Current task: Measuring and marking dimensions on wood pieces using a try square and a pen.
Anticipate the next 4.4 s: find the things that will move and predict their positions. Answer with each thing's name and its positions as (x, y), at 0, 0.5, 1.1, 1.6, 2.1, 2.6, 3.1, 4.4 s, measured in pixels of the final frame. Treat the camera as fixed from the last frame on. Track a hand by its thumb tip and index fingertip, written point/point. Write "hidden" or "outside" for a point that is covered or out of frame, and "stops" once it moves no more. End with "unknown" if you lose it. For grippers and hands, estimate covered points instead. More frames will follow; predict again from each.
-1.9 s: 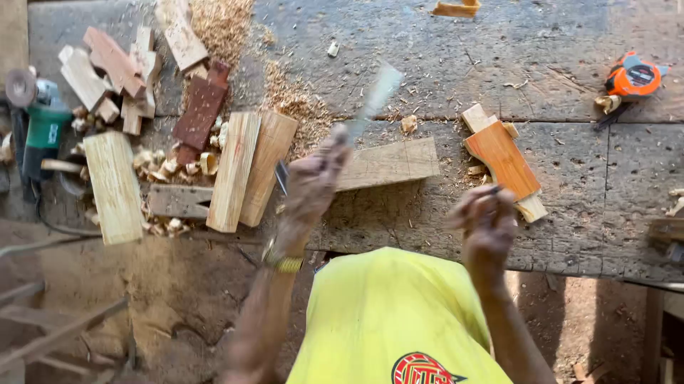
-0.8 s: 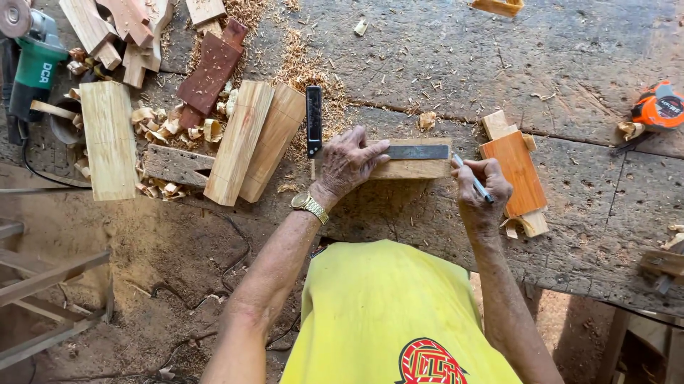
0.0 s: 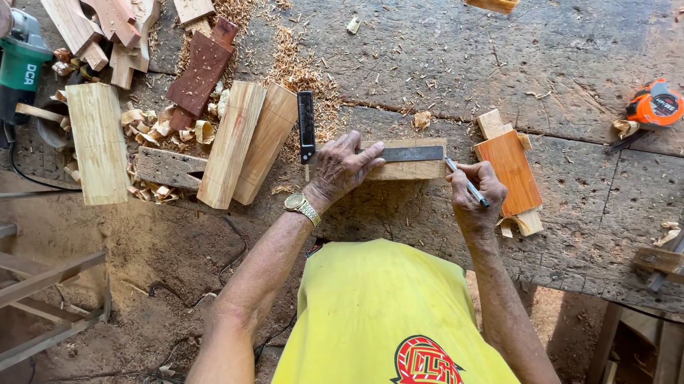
steel try square with black handle: (379, 155) (383, 153) (415, 134) (442, 132) (444, 128) (438, 127) (438, 128) (488, 176)
white pen with dark end: (467, 182) (468, 180) (461, 191) (457, 199) (461, 196) (488, 200) (467, 170) (511, 236)
tan rectangular wood block: (377, 161) (377, 161) (377, 161) (377, 161) (377, 161) (377, 161) (377, 161) (290, 156)
left hand: (380, 158)/(381, 146) (380, 157)/(382, 145) (429, 118)/(423, 125) (420, 198)/(449, 154) (413, 194)/(448, 154) (406, 191)/(442, 156) (406, 193)/(443, 156) (300, 181)/(267, 161)
right hand: (459, 169)/(456, 169) (460, 168)/(456, 167) (414, 209)/(414, 197) (441, 183)/(440, 183) (442, 182)/(439, 186) (531, 188)/(484, 178) (467, 159)/(458, 146) (494, 231)/(496, 233)

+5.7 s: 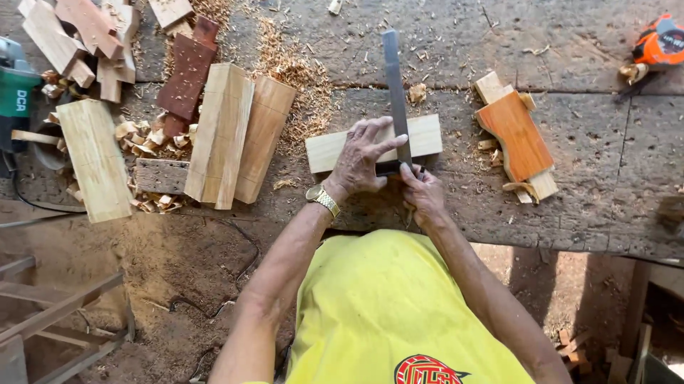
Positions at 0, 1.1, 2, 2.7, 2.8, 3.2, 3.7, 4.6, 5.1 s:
steel try square with black handle: (399, 109) (400, 111) (401, 108) (397, 108) (396, 110) (394, 113) (393, 114) (360, 133) (352, 147)
white pen with dark end: (415, 192) (416, 195) (416, 193) (416, 192) (419, 186) (434, 155) (421, 145) (375, 188) (353, 209)
left hand: (384, 176)/(405, 139) (382, 175)/(408, 136) (382, 174)/(406, 141) (382, 173)/(402, 142) (379, 172)/(399, 147) (375, 178)/(399, 148) (377, 178)/(399, 147) (357, 190)/(329, 176) (320, 202)/(322, 202)
right hand: (406, 166)/(403, 169) (408, 160)/(404, 165) (409, 160)/(405, 165) (407, 163)/(405, 168) (408, 172)/(417, 176) (438, 145)/(426, 133) (421, 137)/(409, 126) (361, 203)/(362, 182) (379, 219)/(376, 200)

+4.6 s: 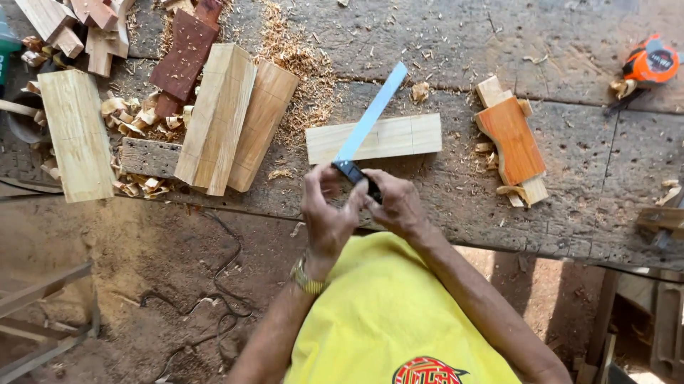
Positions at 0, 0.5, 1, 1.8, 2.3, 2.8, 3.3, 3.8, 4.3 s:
steel try square with black handle: (366, 123) (355, 137) (340, 109) (341, 105) (339, 104) (338, 106) (335, 107) (342, 104) (343, 100)
white pen with dark end: (376, 180) (351, 200) (348, 185) (347, 175) (344, 175) (345, 174) (355, 184) (295, 183) (316, 147)
left hand: (361, 182)/(332, 165) (320, 192)/(321, 191) (358, 161)/(358, 166) (354, 148)/(359, 152) (351, 146)/(355, 150) (352, 149)/(355, 152) (349, 149)/(353, 155) (253, 180)/(291, 164) (312, 129)/(326, 135)
right hand: (360, 194)/(362, 174) (375, 212)/(374, 193) (392, 161)/(384, 148) (384, 152)/(377, 140) (385, 152)/(376, 138) (383, 153)/(375, 139) (369, 156)/(342, 132) (378, 162)/(350, 143) (379, 163)/(351, 144)

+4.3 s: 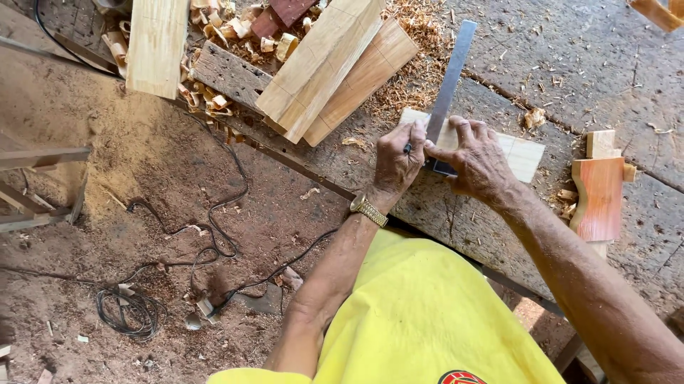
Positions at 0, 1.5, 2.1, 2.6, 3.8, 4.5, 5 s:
steel try square with black handle: (445, 101) (479, 174) (504, 181) (501, 181) (475, 154) (479, 154) (535, 150)
white pen with dark end: (410, 144) (389, 149) (377, 151) hidden (550, 211) (547, 206) (532, 210)
left hand: (420, 125)/(425, 136) (407, 149)/(401, 142) (400, 161)/(388, 145) (471, 115)/(498, 145) (479, 159)/(480, 148) (480, 158)/(479, 148) (552, 135)/(538, 141)
right hand: (446, 181)/(429, 150) (520, 191)/(526, 189) (542, 226)/(565, 210) (478, 239)/(495, 227) (553, 195)/(551, 194) (544, 195)/(542, 192) (505, 220)/(506, 201)

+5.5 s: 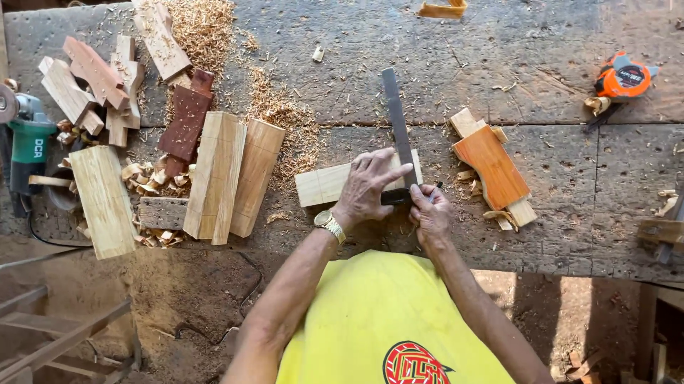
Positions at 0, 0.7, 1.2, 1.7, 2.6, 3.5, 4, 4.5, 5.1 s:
steel try square with black handle: (403, 142) (405, 136) (405, 136) (401, 136) (400, 137) (408, 140) (472, 145) (434, 121) (434, 121)
white pen with dark end: (434, 194) (434, 195) (435, 195) (439, 182) (427, 173) hidden hidden hidden hidden
pale cream wood block: (358, 178) (358, 178) (358, 178) (358, 178) (358, 178) (358, 178) (377, 200) (175, 212) (176, 185)
orange curved wood piece with pale tenons: (493, 167) (493, 167) (493, 167) (493, 167) (493, 167) (493, 167) (493, 167) (447, 148) (252, 165)
left hand: (393, 205)/(412, 164) (393, 202)/(412, 165) (392, 204)/(412, 167) (387, 204)/(403, 175) (385, 204)/(402, 172) (395, 205)/(412, 172) (382, 206)/(370, 184) (196, 241)/(175, 228) (183, 202)/(178, 190)
right hand: (416, 185)/(418, 190) (419, 182)/(420, 187) (418, 182)/(418, 186) (459, 164)/(429, 156) (427, 164)/(415, 156) (465, 193)/(456, 189) (487, 210)/(473, 192) (447, 170)/(453, 161) (266, 176)/(294, 160)

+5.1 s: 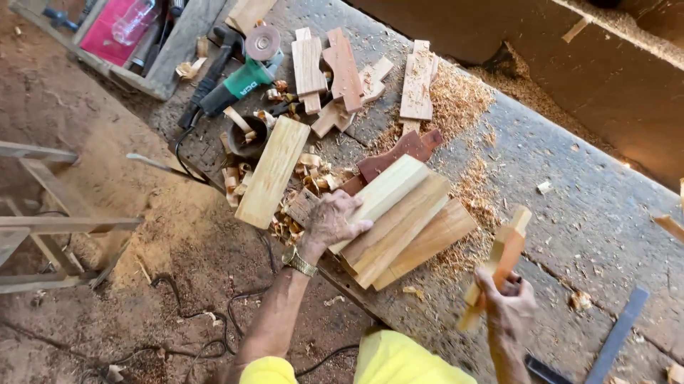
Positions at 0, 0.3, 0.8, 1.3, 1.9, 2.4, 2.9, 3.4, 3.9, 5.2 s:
white pen with dark end: hidden hidden hidden hidden hidden (506, 264) (519, 315) outside outside hidden
orange curved wood piece with pale tenons: (497, 265) (524, 247) (515, 245) (518, 246) (530, 252) (537, 263) stops
light flat wood piece with tenons: (418, 86) (418, 86) (416, 82) (393, 106) (393, 112) (478, 244) (491, 286) (576, 361) outside outside
wide yellowish wood block: (273, 172) (273, 172) (273, 172) (273, 172) (273, 172) (273, 172) (268, 166) (357, 239) (488, 383) outside
left hand: (371, 221)/(360, 200) (367, 175)/(352, 175) (434, 108)/(393, 87) (367, 112)/(375, 97) (379, 130)/(366, 125) (338, 209)/(317, 203) (273, 195)/(255, 172) (354, 309)/(349, 254) outside (489, 378)/(527, 368)
right hand: (480, 273)/(504, 274) (508, 258)/(550, 261) (496, 259)/(539, 258) (498, 258)/(539, 255) (513, 258)/(555, 265) (478, 263)/(471, 260) (503, 317)/(498, 309) outside outside outside

